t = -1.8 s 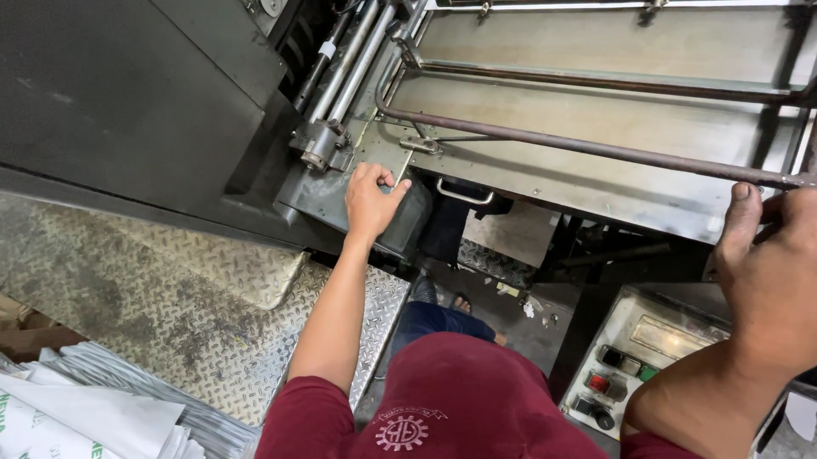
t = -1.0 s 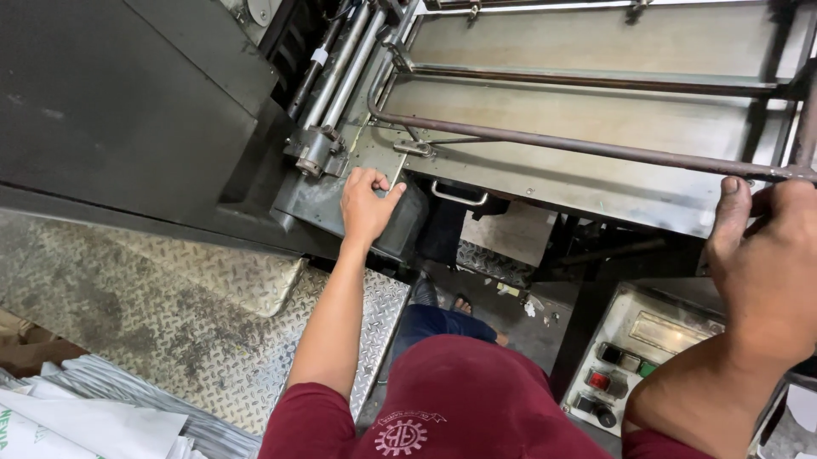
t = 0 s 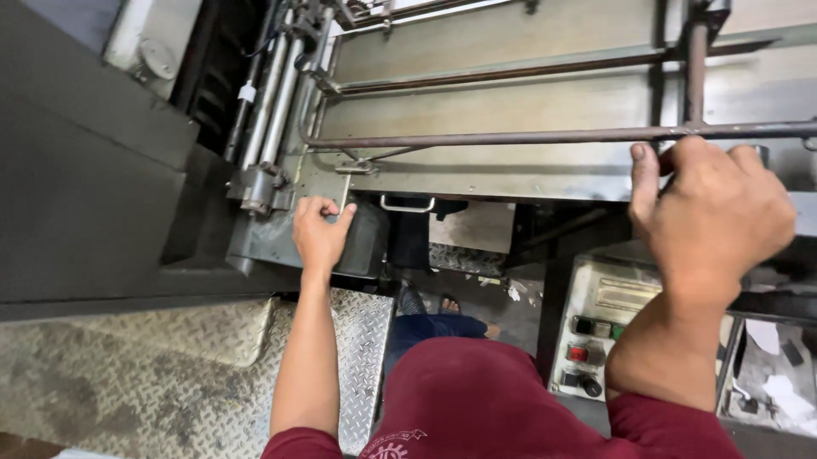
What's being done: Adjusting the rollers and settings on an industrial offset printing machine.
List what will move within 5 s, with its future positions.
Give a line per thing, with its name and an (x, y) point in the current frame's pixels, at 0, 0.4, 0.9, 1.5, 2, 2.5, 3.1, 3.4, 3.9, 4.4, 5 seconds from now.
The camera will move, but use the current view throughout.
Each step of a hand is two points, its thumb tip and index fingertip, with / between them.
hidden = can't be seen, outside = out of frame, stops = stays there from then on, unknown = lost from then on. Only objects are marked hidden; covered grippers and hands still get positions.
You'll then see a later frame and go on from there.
right hand: (651, 169)/(681, 185) (655, 150)/(688, 178) (645, 144)/(684, 172) (652, 177)/(669, 193) (646, 174)/(666, 183) (648, 171)/(665, 181) (646, 168)/(664, 176) (646, 169)/(663, 178) (646, 168)/(663, 175) (649, 174)/(667, 182) (652, 149)/(689, 171)

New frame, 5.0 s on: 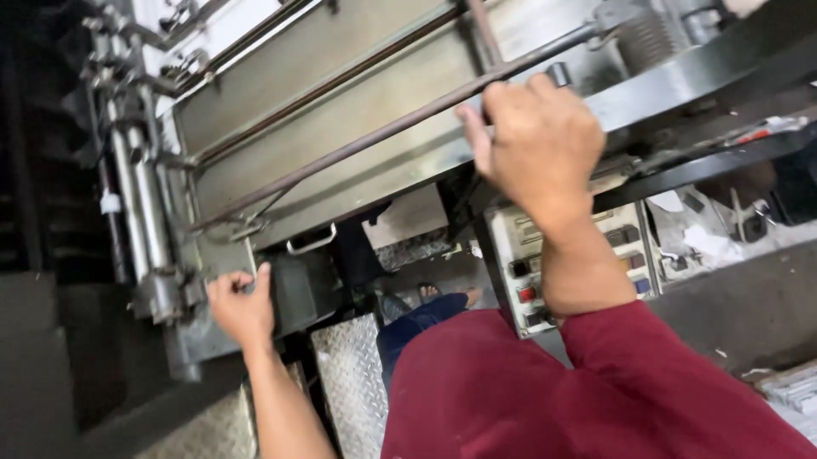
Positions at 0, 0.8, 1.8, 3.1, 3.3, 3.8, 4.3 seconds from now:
right hand: (466, 111)/(503, 118) (457, 125)/(495, 131) (450, 120)/(490, 132) (486, 141)/(512, 149) stops

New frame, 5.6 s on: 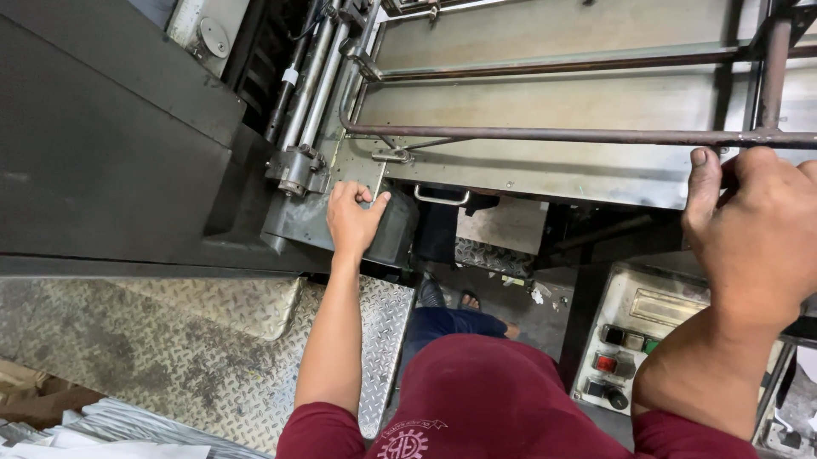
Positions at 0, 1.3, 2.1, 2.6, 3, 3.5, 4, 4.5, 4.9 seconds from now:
left hand: (386, 197)/(365, 203) (387, 195)/(367, 201) (400, 197)/(375, 198) (385, 203)/(364, 207) (382, 199)/(361, 201) (378, 184)/(356, 189) (374, 190)/(354, 196) stops
right hand: (715, 188)/(732, 209) (721, 147)/(756, 183) (654, 135)/(692, 147) unknown

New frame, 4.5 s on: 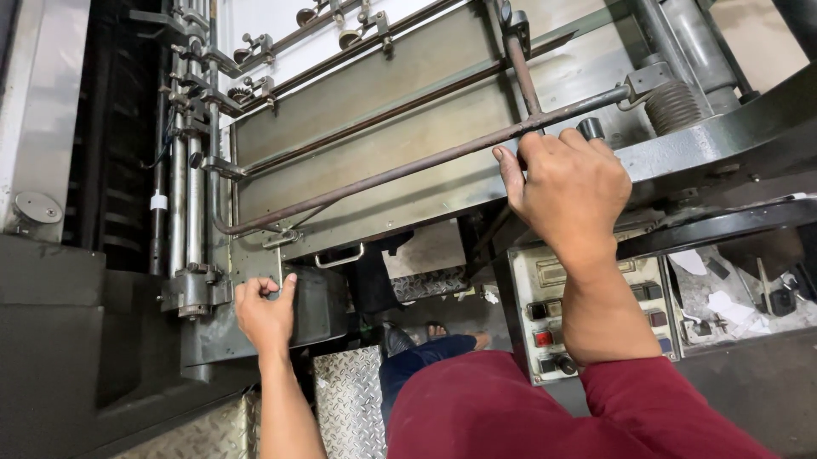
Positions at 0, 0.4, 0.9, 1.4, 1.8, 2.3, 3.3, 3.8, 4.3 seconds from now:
left hand: (291, 278)/(273, 292) (291, 278)/(273, 292) (296, 279)/(276, 293) (297, 279)/(279, 292) (297, 279)/(278, 293) (297, 279)/(279, 293) (305, 288)/(286, 301) (299, 278)/(280, 291) (303, 292)/(285, 300)
right hand: (499, 150)/(532, 165) (498, 148)/(532, 164) (507, 161)/(536, 174) (526, 170)/(547, 179) (529, 168)/(549, 178) (525, 170)/(545, 179) (556, 183)/(573, 193) unknown

